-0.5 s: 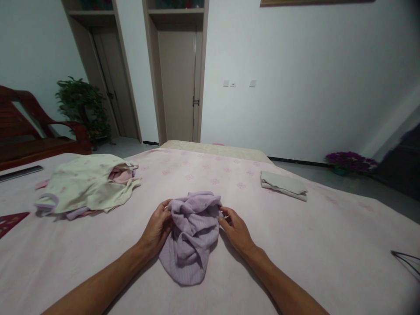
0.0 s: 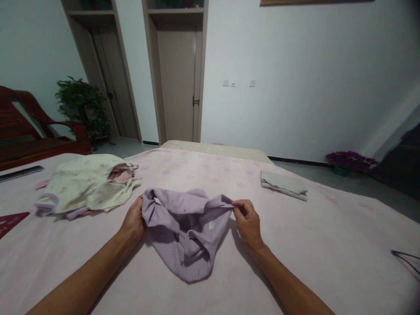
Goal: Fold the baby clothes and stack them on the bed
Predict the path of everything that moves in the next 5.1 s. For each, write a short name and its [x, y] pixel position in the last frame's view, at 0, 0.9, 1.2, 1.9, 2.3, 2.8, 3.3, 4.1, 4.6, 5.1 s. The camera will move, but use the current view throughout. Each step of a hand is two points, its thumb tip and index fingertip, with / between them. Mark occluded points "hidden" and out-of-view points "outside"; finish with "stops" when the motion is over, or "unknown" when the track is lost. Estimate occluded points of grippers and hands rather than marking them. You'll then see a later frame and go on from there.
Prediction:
lilac long-sleeved baby shirt: [188, 231] [192, 234] [195, 234] [194, 232] [203, 185] [231, 187] [246, 237] [229, 245] [226, 227] [225, 223]
left hand: [153, 198]/[154, 196] [171, 207]/[176, 203] [165, 201]/[169, 201] [158, 195]/[160, 196] [150, 149]/[153, 153] [162, 121]/[165, 130] [189, 137]/[186, 144] [190, 180]/[191, 182] [198, 174]/[197, 175] [199, 176]/[201, 174]
right hand: [234, 208]/[231, 206] [222, 215]/[221, 213] [223, 209]/[220, 207] [225, 233]/[224, 229] [253, 175]/[254, 171] [285, 176]/[277, 175] [284, 178]/[285, 174] [255, 203]/[255, 206] [256, 183]/[260, 185] [250, 185]/[253, 185]

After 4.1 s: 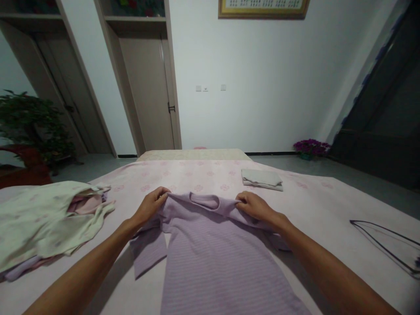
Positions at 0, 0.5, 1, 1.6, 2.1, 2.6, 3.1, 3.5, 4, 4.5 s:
lilac long-sleeved baby shirt: [215, 258] [213, 237] [212, 232] [212, 238] [212, 238] [212, 238] [215, 235] [215, 234] [215, 233] [212, 237]
left hand: [169, 194]/[171, 196] [178, 184]/[178, 186] [181, 186]/[183, 183] [197, 222]/[196, 208] [208, 275]/[212, 245] [200, 283]/[208, 253] unknown
right hand: [237, 204]/[238, 207] [237, 183]/[241, 184] [232, 186]/[235, 185] [222, 216]/[222, 203] [219, 247]/[218, 226] [240, 233]/[234, 221] [279, 220]/[277, 211] [286, 193]/[278, 185] [282, 214]/[277, 205] [274, 286]/[266, 277]

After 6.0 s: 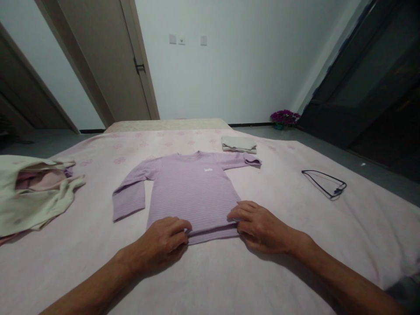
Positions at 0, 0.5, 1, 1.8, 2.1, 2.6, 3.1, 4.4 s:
left hand: [184, 239]/[185, 244] [181, 246]/[185, 250] [179, 250]/[183, 254] [186, 255]/[197, 247] [188, 246]/[194, 241] [129, 187]/[122, 177] [108, 179]/[116, 171] [92, 174]/[91, 171]
right hand: [243, 234]/[239, 236] [238, 225]/[232, 226] [237, 223]/[232, 226] [210, 211]/[205, 192] [211, 184]/[211, 175] [204, 183]/[205, 174] stops

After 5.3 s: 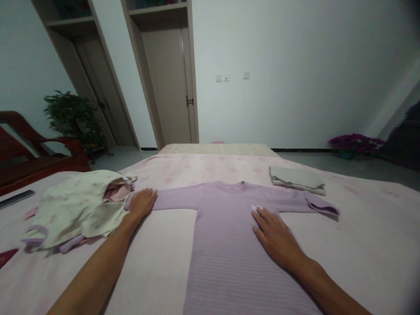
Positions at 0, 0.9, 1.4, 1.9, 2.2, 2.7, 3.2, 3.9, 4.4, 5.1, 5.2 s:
folded pale grey garment: [297, 179] [297, 179] [297, 179] [297, 179] [297, 179] [298, 179] [291, 173] [270, 174] stops
left hand: [160, 195]/[160, 194] [217, 197]/[214, 191] [220, 201]/[216, 191] unknown
right hand: [255, 228]/[252, 214] [257, 231]/[253, 216] [327, 209]/[318, 202] unknown

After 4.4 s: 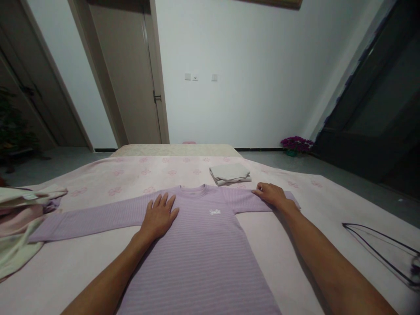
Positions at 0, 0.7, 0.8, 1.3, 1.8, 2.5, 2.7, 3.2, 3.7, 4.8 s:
right hand: [254, 191]/[259, 192] [280, 194]/[288, 193] [283, 196]/[293, 193] [226, 201]/[226, 191] [268, 200]/[271, 192] [198, 202]/[200, 191] [200, 197]/[203, 187] [198, 202]/[202, 189] [203, 204]/[210, 192] [215, 263]/[216, 235]

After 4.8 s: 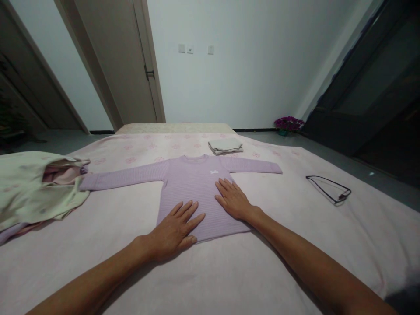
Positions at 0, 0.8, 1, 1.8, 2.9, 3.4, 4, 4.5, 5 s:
left hand: [196, 240]/[205, 217] [195, 254]/[206, 234] [203, 237]/[210, 232] [230, 232]/[231, 231] [233, 236]/[239, 228] [240, 254]/[253, 233] [240, 255]/[251, 232] [243, 246]/[250, 234] [249, 233]/[255, 223]
right hand: [216, 197]/[216, 184] [238, 220]/[233, 210] [245, 233]/[233, 218] [242, 219]/[236, 218] [248, 208]/[247, 208] [246, 203]/[243, 204] [230, 189]/[228, 189] [228, 181]/[227, 181] [228, 174]/[227, 175]

